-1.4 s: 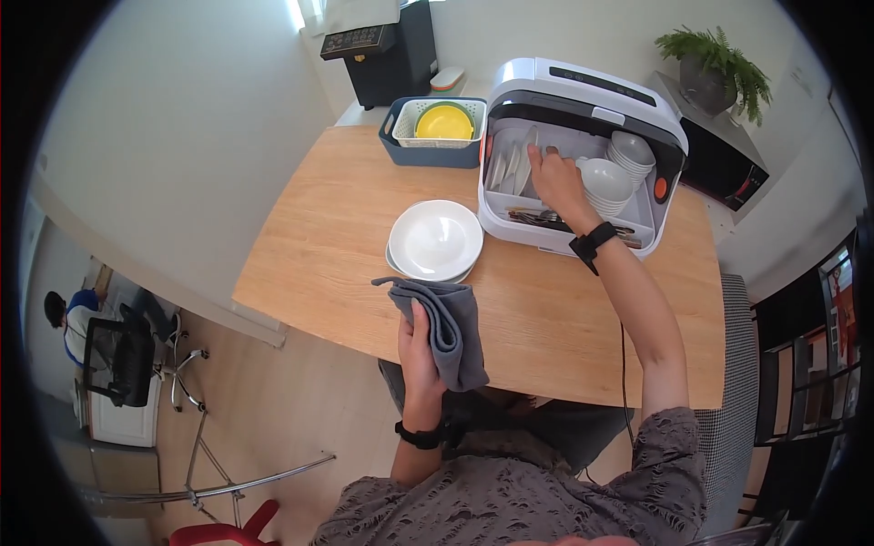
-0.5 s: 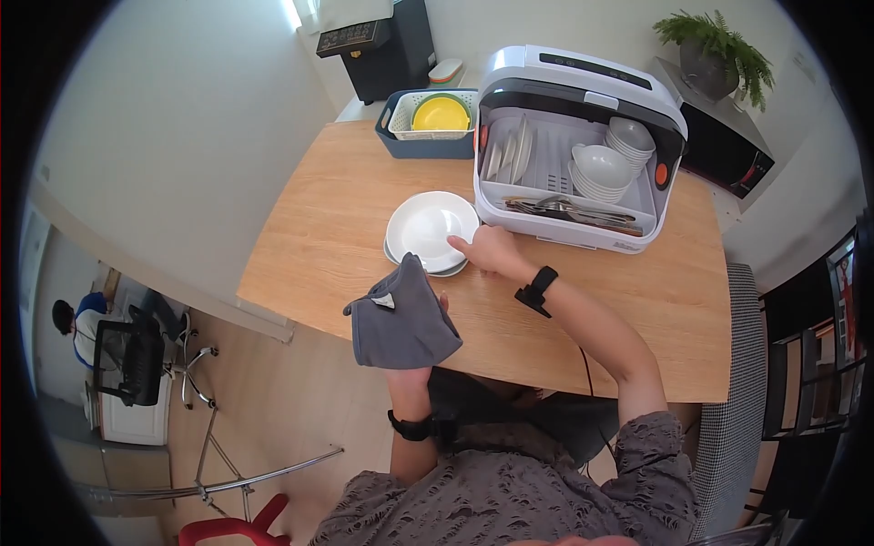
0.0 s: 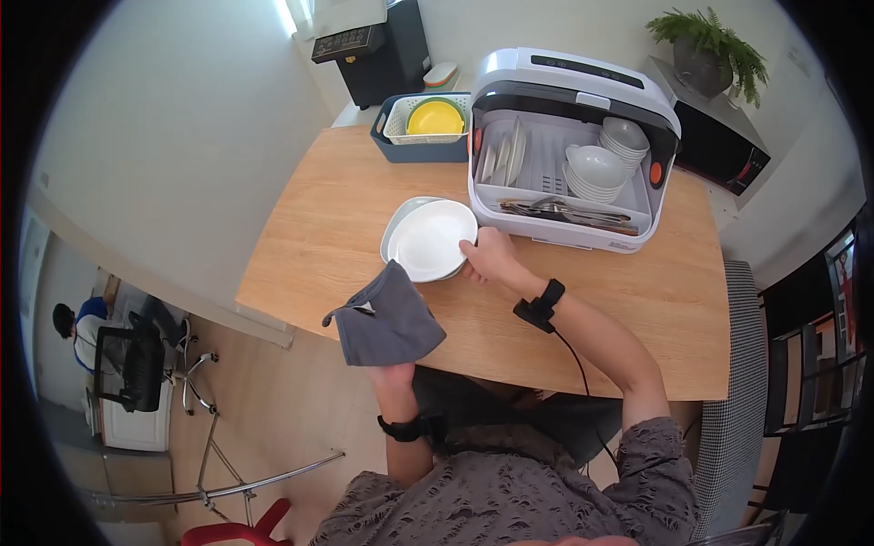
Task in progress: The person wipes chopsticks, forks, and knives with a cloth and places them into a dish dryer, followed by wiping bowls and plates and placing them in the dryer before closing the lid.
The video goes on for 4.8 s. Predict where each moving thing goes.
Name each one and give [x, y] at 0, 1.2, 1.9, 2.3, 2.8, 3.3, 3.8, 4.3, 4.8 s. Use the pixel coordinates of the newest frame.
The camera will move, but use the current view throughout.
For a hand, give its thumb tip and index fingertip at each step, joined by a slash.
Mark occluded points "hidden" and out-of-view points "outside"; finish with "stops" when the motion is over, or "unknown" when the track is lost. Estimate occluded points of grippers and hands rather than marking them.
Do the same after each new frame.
gray cloth: [388, 322] [464, 312] [501, 347] [479, 315] [493, 338] [471, 308] [478, 343] [459, 321] [459, 314]
round white plate: [433, 240] [491, 269] [548, 355] [516, 287] [539, 331] [532, 305] [536, 294] [502, 286] [506, 283]
left hand: [355, 318]/[378, 295] [472, 299]/[441, 275] [517, 348]/[503, 308] [479, 294]/[463, 281] [503, 322]/[482, 299] [443, 293]/[446, 271] [456, 293]/[486, 278] [464, 300]/[462, 277] [461, 299]/[453, 273]
right hand: [463, 244]/[472, 261] [542, 291]/[547, 244] [578, 346]/[561, 316] [561, 306]/[558, 282] [581, 322]/[576, 299] [572, 314]/[563, 294] [566, 321]/[544, 297] [554, 318]/[558, 265] [566, 289]/[541, 285]

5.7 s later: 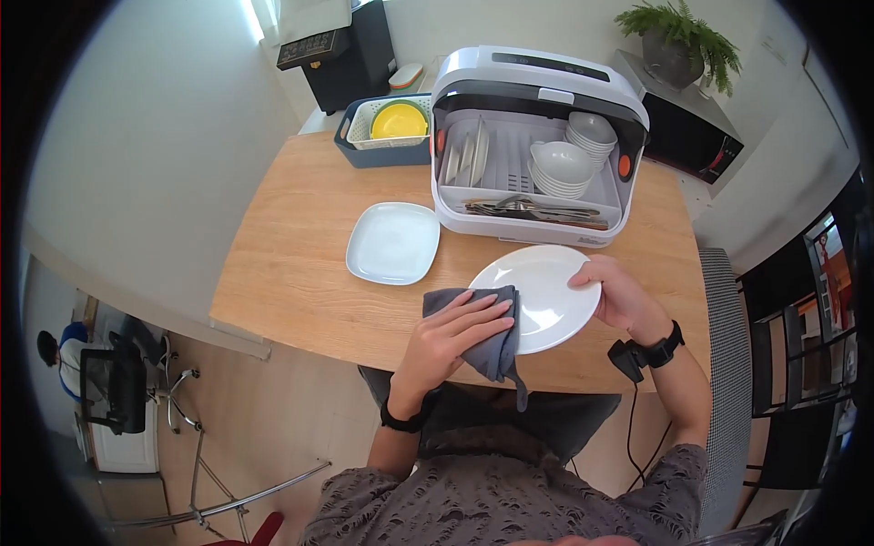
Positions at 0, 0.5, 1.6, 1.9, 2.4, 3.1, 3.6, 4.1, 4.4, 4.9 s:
gray cloth: [481, 328] [389, 324] [412, 321] [415, 321] [423, 322] [421, 325] [415, 325] [376, 320] [350, 334] [370, 328]
round white plate: [535, 298] [539, 172] [510, 142] stops
left hand: [487, 339]/[503, 315] [355, 306]/[387, 273] [456, 320]/[448, 287] [475, 326]/[455, 290] [478, 329]/[457, 291] [479, 331]/[457, 296] [471, 329]/[445, 294] [345, 311]/[372, 283] [318, 334]/[336, 310] [343, 322]/[358, 300]
right hand: [576, 264]/[552, 261] [570, 171]/[568, 154] [506, 142]/[529, 132] [539, 156]/[550, 130] [553, 190]/[540, 153] [537, 167]/[539, 145] [543, 141]/[550, 132] [425, 264]/[440, 266] [421, 261]/[421, 261] [460, 252]/[460, 242]

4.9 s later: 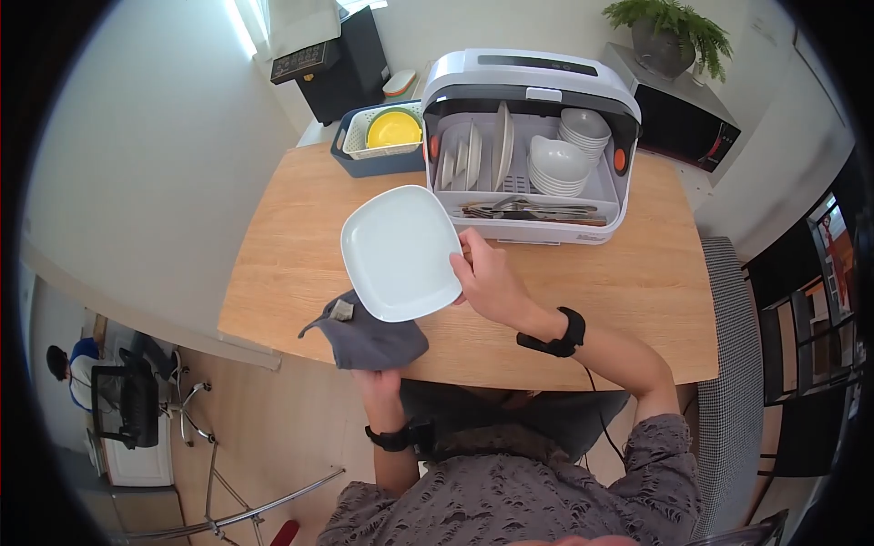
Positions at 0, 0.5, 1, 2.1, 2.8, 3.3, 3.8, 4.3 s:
gray cloth: [371, 336] [437, 317] [460, 312] [490, 332] [478, 319] [456, 332] [449, 335] [441, 333]
pale blue square plate: [402, 254] [465, 279] [497, 270] [540, 309] [508, 270] [561, 199] [535, 158] [523, 138]
left hand: [344, 331]/[358, 309] [431, 301]/[419, 286] [439, 293]/[438, 286] [488, 307]/[473, 273] [446, 287]/[435, 273] [428, 301]/[420, 286] [418, 306]/[413, 291] [412, 305]/[404, 289]
right hand: [453, 259]/[453, 248] [514, 278]/[503, 239] [541, 281]/[539, 238] [567, 288]/[554, 267] [540, 296]/[532, 287] [586, 212]/[595, 211] [545, 174]/[559, 173] [523, 160]/[536, 155]

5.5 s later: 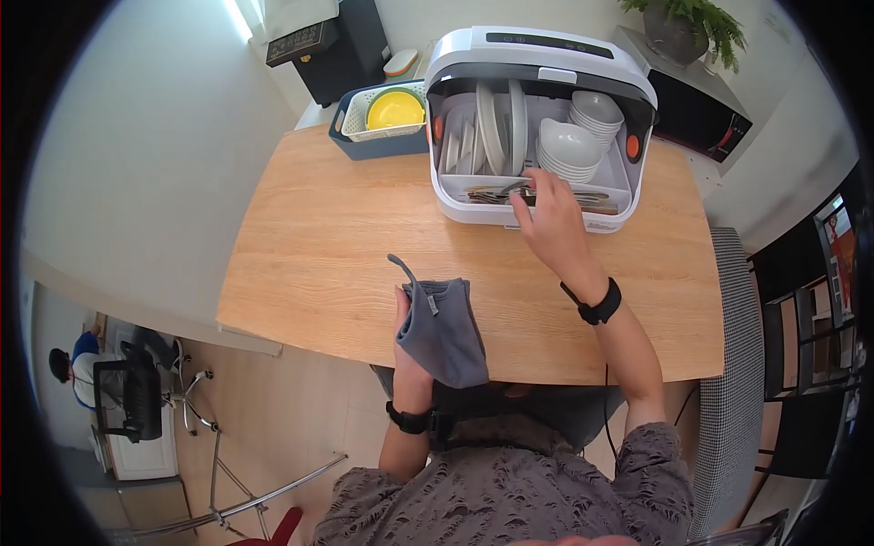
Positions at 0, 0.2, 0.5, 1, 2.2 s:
gray cloth: [444, 332] [448, 327] [445, 324] [456, 319] [438, 283]
left hand: [396, 292]/[439, 282] [395, 293]/[438, 275] [385, 290]/[433, 274] [431, 314]/[425, 290] [438, 386]/[437, 367]
right hand: [514, 200]/[531, 172] [474, 256]/[490, 229] [476, 292]/[477, 281] [492, 274]/[489, 269] [560, 106]/[562, 90]

